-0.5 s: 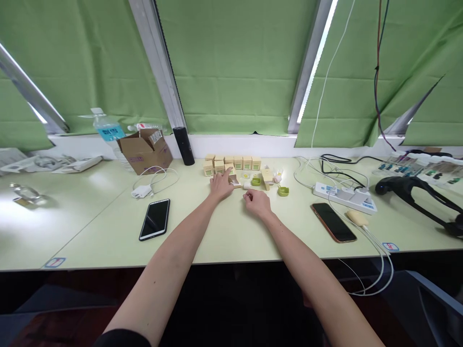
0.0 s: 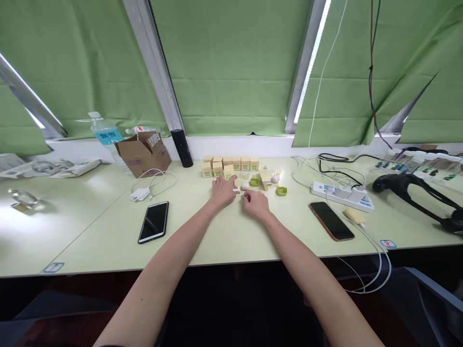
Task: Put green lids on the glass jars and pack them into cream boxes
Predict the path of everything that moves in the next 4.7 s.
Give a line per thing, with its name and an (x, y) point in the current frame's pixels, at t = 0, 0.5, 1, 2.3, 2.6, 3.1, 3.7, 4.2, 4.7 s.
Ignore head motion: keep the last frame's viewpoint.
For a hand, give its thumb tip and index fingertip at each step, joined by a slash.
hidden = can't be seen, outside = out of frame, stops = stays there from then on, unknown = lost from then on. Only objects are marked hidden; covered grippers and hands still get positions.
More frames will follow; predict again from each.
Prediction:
cream box with open flap: (229, 174) (230, 178) (243, 180) (241, 183) (238, 183) (236, 183) (235, 182) (216, 177) (202, 180)
left hand: (231, 192)/(235, 178) (225, 199)/(237, 182) (230, 202)/(238, 179) (239, 203)/(239, 178) (238, 195)/(237, 180) (235, 190)/(233, 183) (234, 188)/(232, 184) (218, 187)/(211, 174) (207, 189)/(194, 174)
right hand: (243, 197)/(243, 201) (248, 190)/(248, 175) (244, 195)/(241, 179) (241, 189)/(242, 180) (241, 191)/(240, 181) (238, 195)/(236, 183) (237, 193)/(235, 184) (235, 199)/(232, 197) (245, 199)/(240, 201)

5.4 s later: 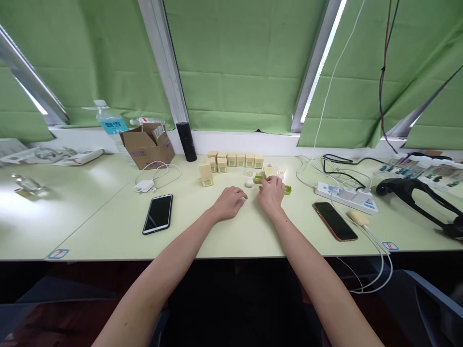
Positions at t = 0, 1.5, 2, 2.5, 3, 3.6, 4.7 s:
cream box with open flap: (270, 173) (244, 175) (245, 197) (237, 180) (238, 179) stops
left hand: (242, 203)/(248, 202) (228, 176)/(221, 170) (244, 191)/(246, 191) (238, 182)/(230, 172) (237, 180)/(236, 178) (242, 189)/(241, 176) unknown
right hand: (263, 187)/(259, 184) (263, 180)/(265, 176) (260, 187)/(259, 178) (255, 182)/(260, 171) (244, 190)/(242, 180) (245, 187)/(244, 178) (246, 186)/(245, 178)

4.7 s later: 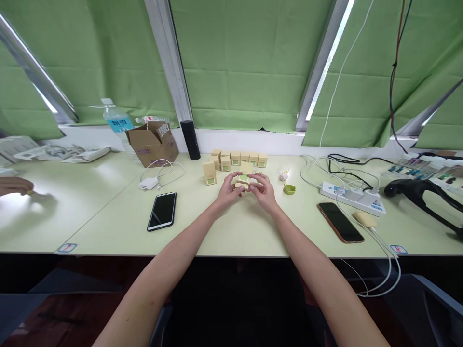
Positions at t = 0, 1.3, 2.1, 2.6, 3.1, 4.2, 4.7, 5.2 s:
cream box with open flap: (245, 177) (243, 175) (231, 174) (228, 174) stops
green lid: (289, 189) (289, 189) (289, 189) (289, 189) (289, 189) (244, 187) (239, 181) (239, 181)
tiny yellow piece: hidden hidden hidden (285, 184) (285, 184) (285, 184) (276, 183) (267, 182)
right hand: (249, 185)/(248, 177) (246, 187)/(245, 178) (244, 202)/(240, 203) (243, 205)/(239, 206) (249, 196)/(245, 198) (244, 193)/(243, 179) (282, 188)/(280, 186) (270, 181)/(267, 181)

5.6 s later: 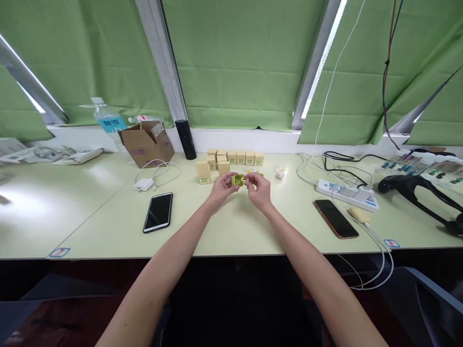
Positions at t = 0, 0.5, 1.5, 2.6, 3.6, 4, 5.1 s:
green lid: (237, 180) (240, 183) (241, 186) (242, 188) (242, 184) stops
left hand: (241, 188)/(238, 175) (244, 191)/(241, 179) (245, 194)/(242, 181) (248, 198)/(244, 185) (247, 190)/(240, 177) (241, 182)/(237, 187) (240, 183)/(246, 185)
right hand: (246, 182)/(244, 180) (247, 188)/(242, 186) (247, 188)/(242, 187) (247, 188)/(243, 190) (245, 190)/(243, 179) (244, 191)/(243, 180) (243, 189)/(241, 185)

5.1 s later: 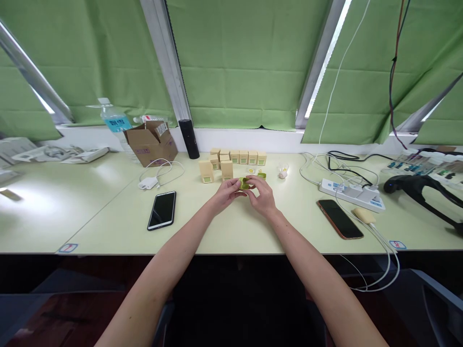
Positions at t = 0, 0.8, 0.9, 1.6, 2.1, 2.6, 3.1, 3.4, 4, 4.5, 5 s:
green lid: (245, 183) (243, 185) (242, 185) (243, 184) (243, 183) (243, 183) (237, 175) (237, 177) stops
left hand: (242, 182)/(249, 184) (241, 184)/(246, 183) (241, 184)/(246, 183) (240, 184)/(244, 183) (239, 183)/(246, 183) (240, 184)/(245, 183) (235, 175)/(236, 173) (237, 177)/(237, 173) (238, 178)/(239, 175) (238, 178)/(237, 171) (243, 180)/(242, 176)
right hand: (245, 189)/(244, 184) (245, 189)/(238, 185) (245, 190)/(237, 186) (246, 189)/(237, 186) (245, 188)/(238, 186) (245, 188)/(238, 188) (265, 182)/(263, 177) (262, 183)/(261, 179) (255, 182)/(252, 177) (245, 180)/(246, 177) (244, 180)/(243, 180)

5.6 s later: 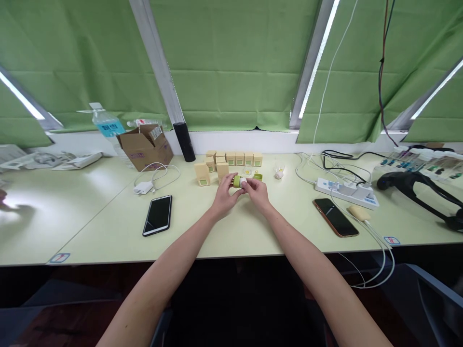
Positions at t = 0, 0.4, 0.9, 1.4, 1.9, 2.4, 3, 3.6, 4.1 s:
left hand: (244, 189)/(239, 175) (242, 186)/(237, 173) (240, 187)/(242, 186) (243, 186)/(244, 179) (244, 186)/(243, 181) (242, 184)/(243, 181) (244, 187)/(243, 178) (242, 187)/(243, 184) (239, 187)/(242, 184)

